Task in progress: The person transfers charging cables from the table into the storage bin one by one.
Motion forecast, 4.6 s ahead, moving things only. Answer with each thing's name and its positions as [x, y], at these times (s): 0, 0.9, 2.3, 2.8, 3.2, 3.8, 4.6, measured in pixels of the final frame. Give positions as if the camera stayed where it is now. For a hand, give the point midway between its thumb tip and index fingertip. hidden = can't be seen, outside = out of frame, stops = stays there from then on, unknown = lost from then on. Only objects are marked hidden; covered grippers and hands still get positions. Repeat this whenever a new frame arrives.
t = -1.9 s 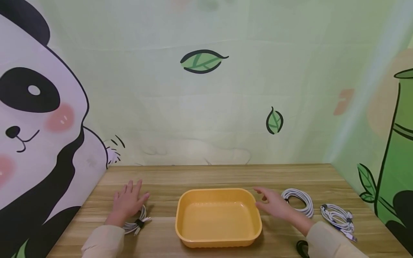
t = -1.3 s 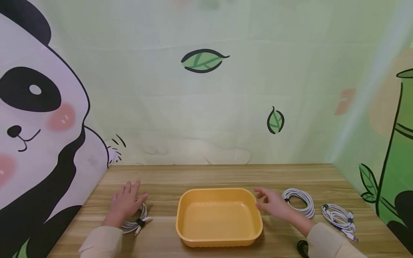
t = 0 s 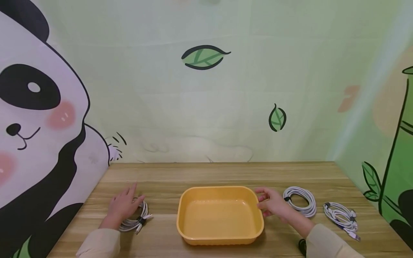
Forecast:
left hand: [143, 185] [139, 189] [134, 196] [130, 198] [130, 200] stops

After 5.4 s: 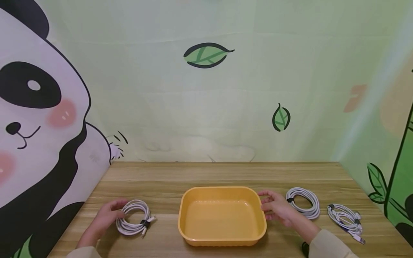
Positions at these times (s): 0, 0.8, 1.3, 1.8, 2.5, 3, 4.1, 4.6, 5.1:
coiled white charging cable with black strap: [134, 217] [135, 219] [136, 220] [138, 221] [142, 217] [147, 214] [161, 209] [168, 208] [174, 207]
left hand: [131, 203] [134, 203] [135, 203] [136, 203] [140, 198] [145, 197] [156, 191] [163, 190] [169, 189]

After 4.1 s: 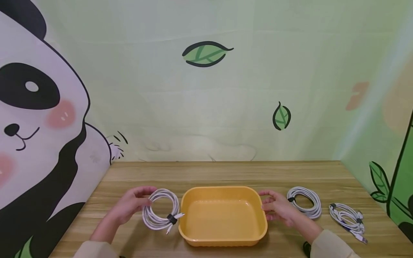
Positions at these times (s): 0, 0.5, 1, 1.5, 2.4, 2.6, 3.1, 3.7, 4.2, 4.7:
coiled white charging cable with black strap: [161, 209] [168, 208] [175, 207] [181, 207] [190, 210] [192, 211] [195, 214] [195, 215] stops
left hand: [156, 191] [163, 190] [169, 189] [176, 189] [185, 192] [186, 192] [189, 194] [190, 196] [193, 196] [194, 197]

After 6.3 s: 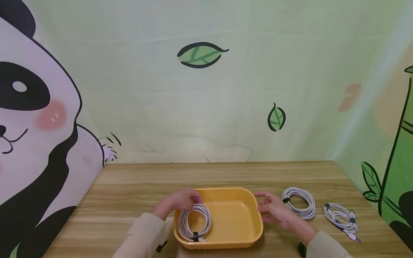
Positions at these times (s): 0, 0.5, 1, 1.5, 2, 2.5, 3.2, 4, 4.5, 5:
left hand: [193, 201] [193, 201] [195, 201] [195, 198] [196, 197] [194, 191] [184, 193] [179, 197] stops

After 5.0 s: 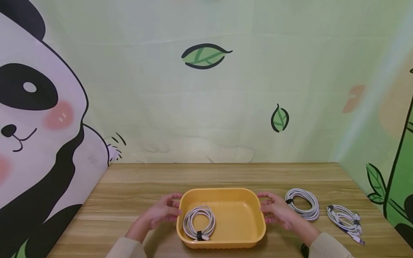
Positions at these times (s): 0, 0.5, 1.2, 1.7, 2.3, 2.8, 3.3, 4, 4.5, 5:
right hand: [251, 196] [251, 196] [251, 196] [258, 193] [271, 186] [280, 183] [286, 182] [297, 182] [302, 183] [304, 185]

